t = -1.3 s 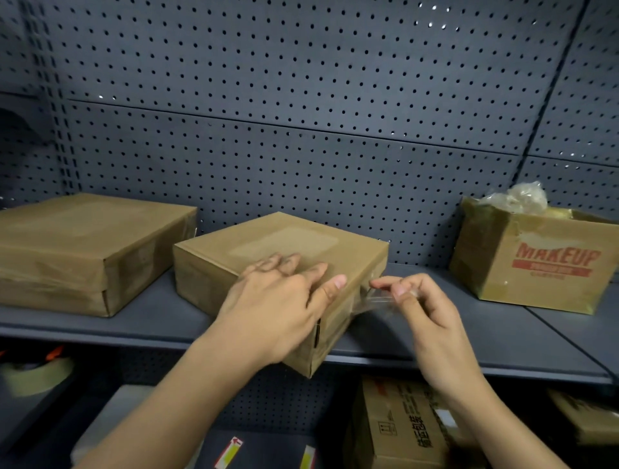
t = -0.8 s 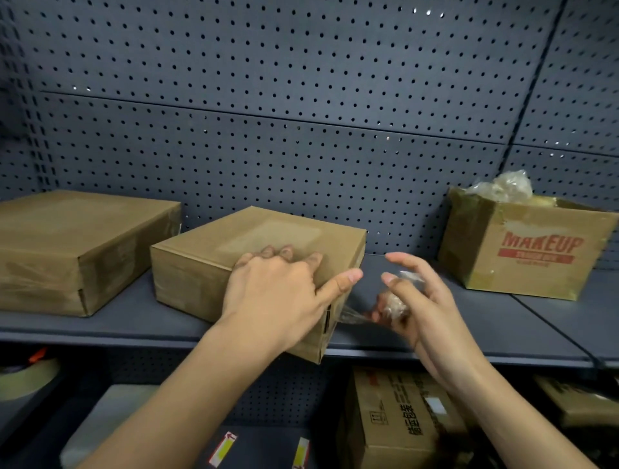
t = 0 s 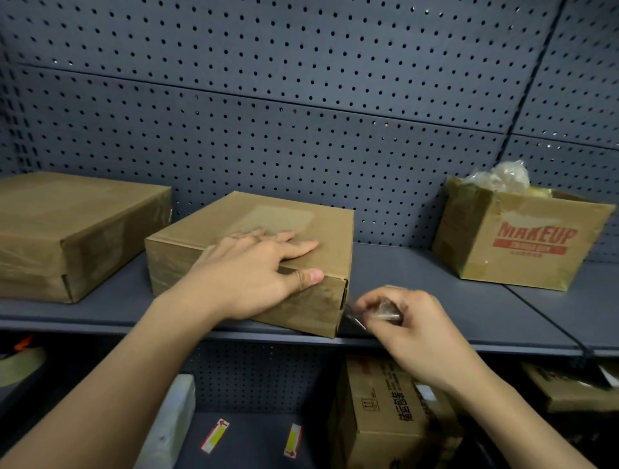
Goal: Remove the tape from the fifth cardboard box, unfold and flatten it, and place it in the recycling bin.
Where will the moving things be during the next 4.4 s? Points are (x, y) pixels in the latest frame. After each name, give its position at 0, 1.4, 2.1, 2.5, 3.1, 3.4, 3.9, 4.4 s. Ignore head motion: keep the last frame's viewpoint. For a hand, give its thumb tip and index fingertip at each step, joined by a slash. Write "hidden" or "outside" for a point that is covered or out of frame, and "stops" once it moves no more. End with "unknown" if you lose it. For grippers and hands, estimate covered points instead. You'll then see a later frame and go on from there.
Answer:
flat brown cardboard box: (253, 256) (273, 257) (273, 255) (271, 255) (293, 260) (302, 256) (300, 251) (298, 254)
clear packing tape strip: (377, 311) (382, 301) (365, 309) (370, 295) (413, 263) (451, 217) (486, 169) (476, 175)
left hand: (332, 270)/(323, 235) (298, 260)/(284, 229) (302, 254)/(280, 225) (302, 253)/(281, 222) (341, 260)/(319, 224) (349, 260)/(331, 222) (350, 262)/(330, 218) (331, 274)/(300, 263)
right hand: (365, 315)/(353, 316) (372, 293)/(377, 295) (377, 295)/(363, 287) (370, 292)/(363, 284) (398, 273)/(408, 250) (463, 213)/(459, 208) (488, 158)/(498, 160) (489, 174)/(486, 174)

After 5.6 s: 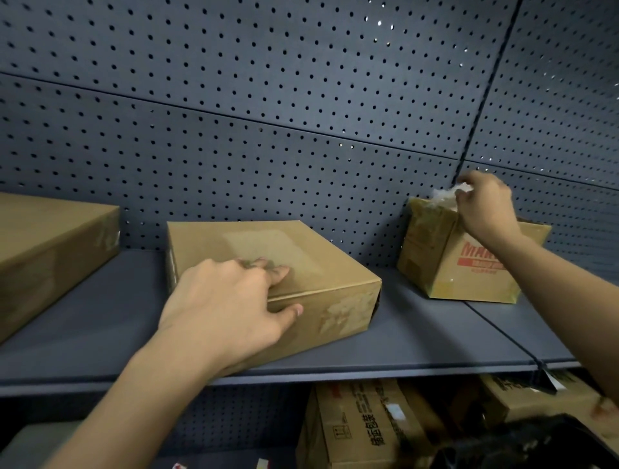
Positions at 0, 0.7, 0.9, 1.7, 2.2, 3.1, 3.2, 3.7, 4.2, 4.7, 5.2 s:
flat brown cardboard box: (266, 288) (271, 290) (258, 290) (268, 298) (269, 301) stops
left hand: (311, 291)/(300, 242) (218, 248)/(225, 220) (198, 259)/(210, 239) (188, 272)/(207, 265) (189, 278)/(208, 266) stops
right hand: (461, 190)/(460, 178) (333, 250)/(329, 241) (288, 303)/(278, 263) (315, 331)/(328, 322) (317, 339)/(320, 332) (321, 341)/(323, 329) (321, 341)/(322, 330) (321, 340)/(321, 332) (326, 333)/(322, 329) (327, 332)/(325, 324) (320, 330)/(319, 321)

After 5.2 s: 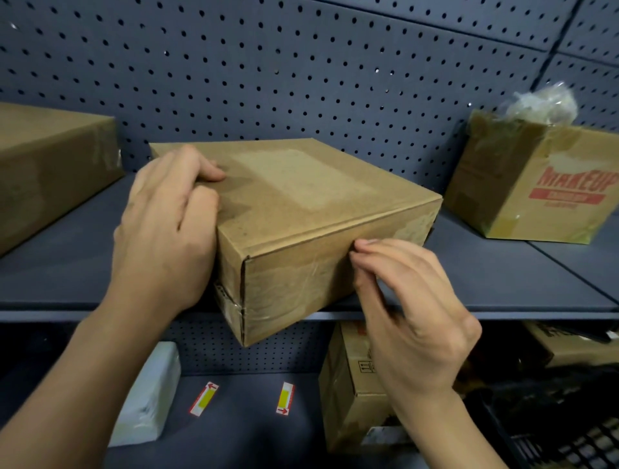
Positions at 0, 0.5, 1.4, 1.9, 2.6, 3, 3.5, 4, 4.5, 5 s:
right hand: (363, 261)/(362, 249) (366, 258)/(363, 251) (363, 251)/(355, 251) (366, 249)/(356, 250) (369, 257)/(366, 251) (370, 247)/(365, 257) (386, 261)/(372, 258) (373, 240)/(367, 232) (369, 225)/(365, 228) (363, 240)/(363, 227)

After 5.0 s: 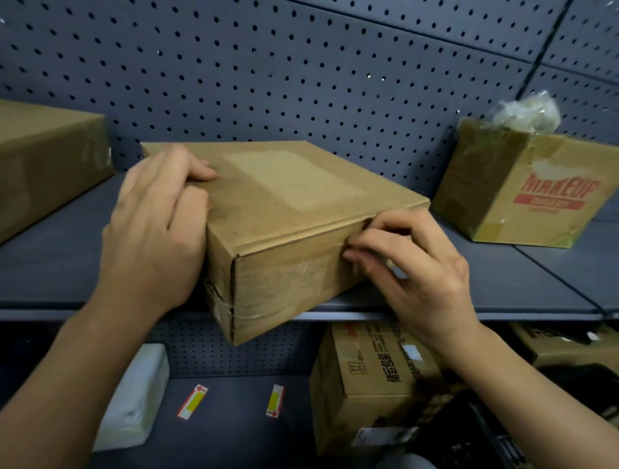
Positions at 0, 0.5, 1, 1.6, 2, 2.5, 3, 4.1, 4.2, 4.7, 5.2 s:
flat brown cardboard box: (290, 227) (290, 227) (290, 227) (293, 228) (296, 229) (254, 223) (266, 226) (262, 217) stops
clear packing tape strip: (280, 284) (322, 267) (336, 273) (323, 286) (353, 338) (371, 293) (438, 300) (424, 270) (414, 286) (381, 276) (360, 252)
left hand: (185, 193)/(210, 181) (189, 190)/(211, 181) (190, 187)/(212, 177) (196, 187)/(216, 179) (213, 193)/(225, 188) (273, 201)/(222, 207) (342, 252)/(263, 217) (338, 209)/(279, 188) (339, 207)/(278, 188) (330, 208)/(282, 183) (295, 220)/(298, 203)
right hand: (353, 241)/(353, 229) (355, 253)/(350, 261) (366, 273)/(373, 258) (337, 296)/(342, 305) (370, 345)/(398, 353) (392, 275)/(425, 301) (447, 272)/(480, 289) (449, 253)/(480, 264) (430, 259)/(464, 275) (332, 296)/(376, 271) (348, 256)/(365, 277)

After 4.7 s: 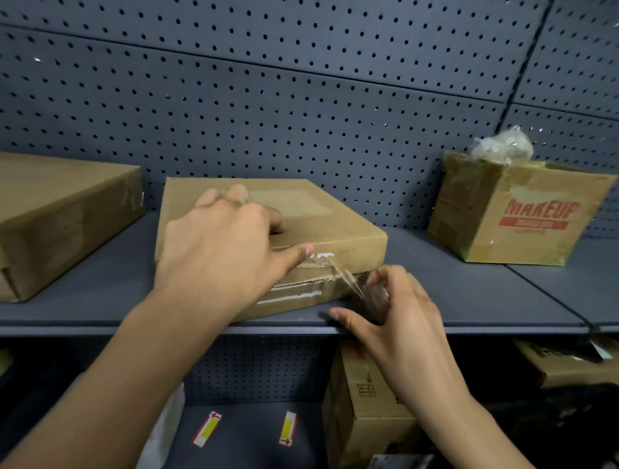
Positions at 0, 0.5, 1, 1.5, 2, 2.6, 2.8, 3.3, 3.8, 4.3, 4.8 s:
flat brown cardboard box: (267, 250) (269, 247) (271, 248) (274, 251) (273, 251) (272, 251) (251, 255) (231, 252) (234, 249) stops
clear packing tape strip: (366, 293) (349, 274) (327, 307) (361, 284) (358, 283) (342, 287) (333, 295) (391, 311) (390, 265) (372, 264) (379, 271)
left hand: (322, 239)/(285, 219) (293, 250)/(297, 235) (309, 237)/(306, 217) (324, 237)/(310, 217) (324, 238)/(308, 214) (301, 245)/(303, 218) (303, 242)/(296, 216) (323, 230)/(299, 218) (331, 259)/(318, 203) (337, 256)/(318, 201) (337, 255)/(316, 199)
right hand: (329, 313)/(366, 290) (342, 278)/(357, 296) (335, 327)/(339, 337) (377, 288)/(377, 281) (353, 280)/(354, 283) (328, 289)/(344, 294) (292, 308)/(339, 299) (397, 308)/(428, 322) (400, 283)/(406, 277) (381, 259)/(363, 260) (366, 270)/(380, 268)

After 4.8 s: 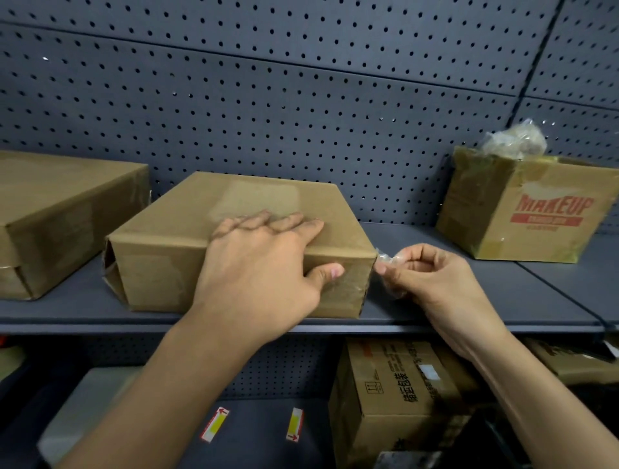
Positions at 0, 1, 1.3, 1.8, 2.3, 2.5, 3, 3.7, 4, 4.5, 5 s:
flat brown cardboard box: (246, 247) (261, 249) (261, 250) (259, 247) (257, 248) (256, 247) (254, 247) (267, 241) (268, 237) (274, 236) (276, 240)
clear packing tape strip: (389, 269) (427, 301) (418, 284) (385, 299) (383, 310) (389, 311) (426, 276) (532, 126) (507, 134) (510, 137) (520, 132)
left hand: (347, 253)/(325, 196) (374, 246)/(339, 202) (331, 231)/(332, 204) (330, 227)/(329, 203) (331, 225)/(331, 204) (333, 227)/(333, 203) (330, 224)/(332, 201) (349, 229)/(351, 200) (346, 227)/(350, 201) (329, 232)/(339, 212) (392, 270)/(331, 225)
right hand: (376, 268)/(390, 266) (422, 300)/(469, 292) (414, 289)/(431, 259) (403, 297)/(375, 311) (399, 315)/(389, 330) (349, 321)/(395, 342) (432, 293)/(425, 303) (550, 133)/(544, 118) (510, 131)/(513, 136) (515, 147)/(522, 143) (528, 136)/(531, 117)

